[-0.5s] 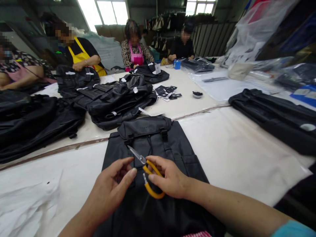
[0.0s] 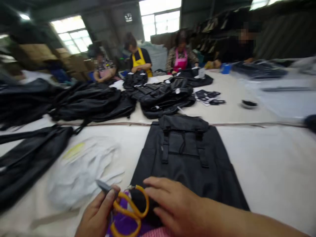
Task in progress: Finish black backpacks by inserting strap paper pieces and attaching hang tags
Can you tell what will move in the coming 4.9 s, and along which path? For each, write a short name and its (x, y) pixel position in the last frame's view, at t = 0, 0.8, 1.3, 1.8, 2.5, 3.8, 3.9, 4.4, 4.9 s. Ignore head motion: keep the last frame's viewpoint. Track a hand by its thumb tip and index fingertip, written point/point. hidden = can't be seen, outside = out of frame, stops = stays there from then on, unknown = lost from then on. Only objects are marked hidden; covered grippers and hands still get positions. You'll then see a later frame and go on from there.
yellow-handled scissors: (123, 205) (57, 225) hidden hidden hidden hidden hidden hidden hidden
black backpack with buckled flap: (187, 172) (187, 172) (187, 172) (182, 168) (185, 158) (183, 163) (182, 163) (184, 167) (182, 164)
left hand: (109, 199)/(114, 196) (55, 214)/(46, 225) (123, 163)/(122, 156) (173, 135)/(174, 130) (186, 129)/(192, 124) (182, 132)/(185, 128) (182, 135)/(185, 131) (184, 145)/(183, 135) (178, 137)/(178, 135)
right hand: (159, 211)/(143, 192) (184, 196)/(177, 189) (200, 150)/(194, 145) (181, 135)/(181, 138) (180, 118)/(178, 123) (196, 155)/(203, 167) (196, 151)/(201, 161) (181, 132)/(184, 132) unknown

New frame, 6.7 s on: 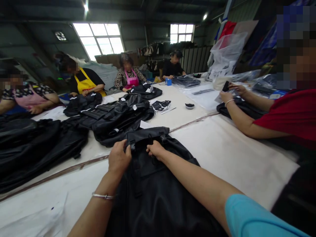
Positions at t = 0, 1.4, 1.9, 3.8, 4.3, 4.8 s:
left hand: (128, 147)/(127, 142) (150, 143)/(150, 144) (152, 154)/(152, 160) (140, 147)/(144, 144) (142, 145)/(144, 145) (141, 144)/(143, 143)
right hand: (147, 146)/(148, 146) (153, 153)/(152, 157) (149, 161)/(145, 162) (145, 137)/(146, 137) (145, 140)/(144, 141) (142, 139)/(143, 139)

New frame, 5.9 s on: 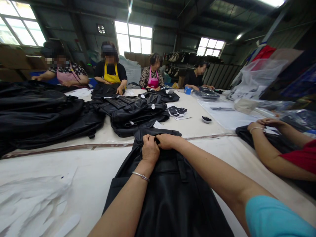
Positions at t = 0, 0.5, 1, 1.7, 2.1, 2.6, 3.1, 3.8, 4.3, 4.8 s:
black backpack with buckled flap: (164, 188) (163, 187) (164, 187) (164, 187) (164, 185) (168, 166) (169, 159) (160, 182) (161, 183) (162, 190)
left hand: (154, 142)/(156, 138) (153, 142)/(156, 138) (154, 143)/(157, 141) (155, 143)/(158, 141) (166, 149)/(165, 142) (171, 146)/(165, 146) unknown
right hand: (158, 145)/(157, 140) (155, 144)/(157, 142) (157, 146)/(159, 144) (157, 144)/(158, 143) (179, 141)/(175, 140) (184, 143)/(183, 147) (179, 145)/(177, 145) (181, 142)/(179, 140) (179, 140)/(180, 141) (181, 144)/(180, 144)

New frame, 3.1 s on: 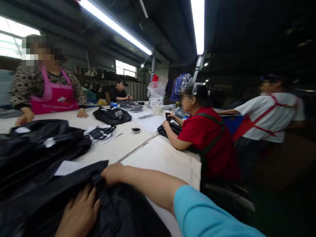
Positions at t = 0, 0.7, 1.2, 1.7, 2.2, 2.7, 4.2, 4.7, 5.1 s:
black backpack with buckled flap: (94, 214) outside outside outside outside outside outside outside outside
right hand: (107, 181)/(105, 181) (111, 172)/(110, 171) (108, 172)/(112, 171) (113, 175)/(112, 175) (113, 174)/(114, 173) (112, 174)/(113, 175) (104, 166)/(97, 162) (101, 160)/(101, 160) (105, 162)/(104, 161)

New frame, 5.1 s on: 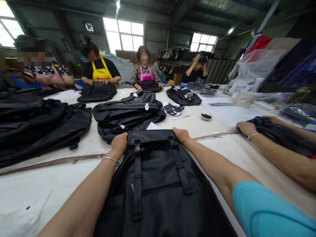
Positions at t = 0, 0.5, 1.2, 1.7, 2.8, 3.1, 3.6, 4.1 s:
black backpack with buckled flap: (160, 190) (161, 196) (160, 197) (159, 198) (160, 201) (161, 199) (159, 196) (159, 196)
left hand: (126, 138)/(128, 139) (133, 153)/(131, 155) (130, 149)/(129, 152) (129, 150)/(128, 153) (131, 164)/(134, 153) stops
right hand: (175, 134)/(174, 132) (180, 141)/(179, 143) (178, 146)/(176, 145) (162, 161)/(155, 158) (151, 162)/(156, 150) (173, 148)/(169, 145) (178, 146)/(179, 148) (178, 149)/(178, 150)

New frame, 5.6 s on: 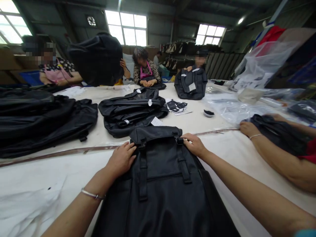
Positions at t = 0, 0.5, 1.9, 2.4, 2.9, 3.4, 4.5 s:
left hand: (135, 156)/(138, 148) (136, 155)/(138, 149) (149, 149)/(149, 145) (146, 142)/(152, 134) (147, 144)/(151, 138) (148, 145)/(150, 142) (148, 146)/(149, 143)
right hand: (182, 140)/(179, 138) (180, 147)/(175, 144) (164, 153)/(158, 148) (158, 140)/(155, 136) (163, 148)/(159, 148) (165, 153)/(166, 147) (161, 157)/(158, 159)

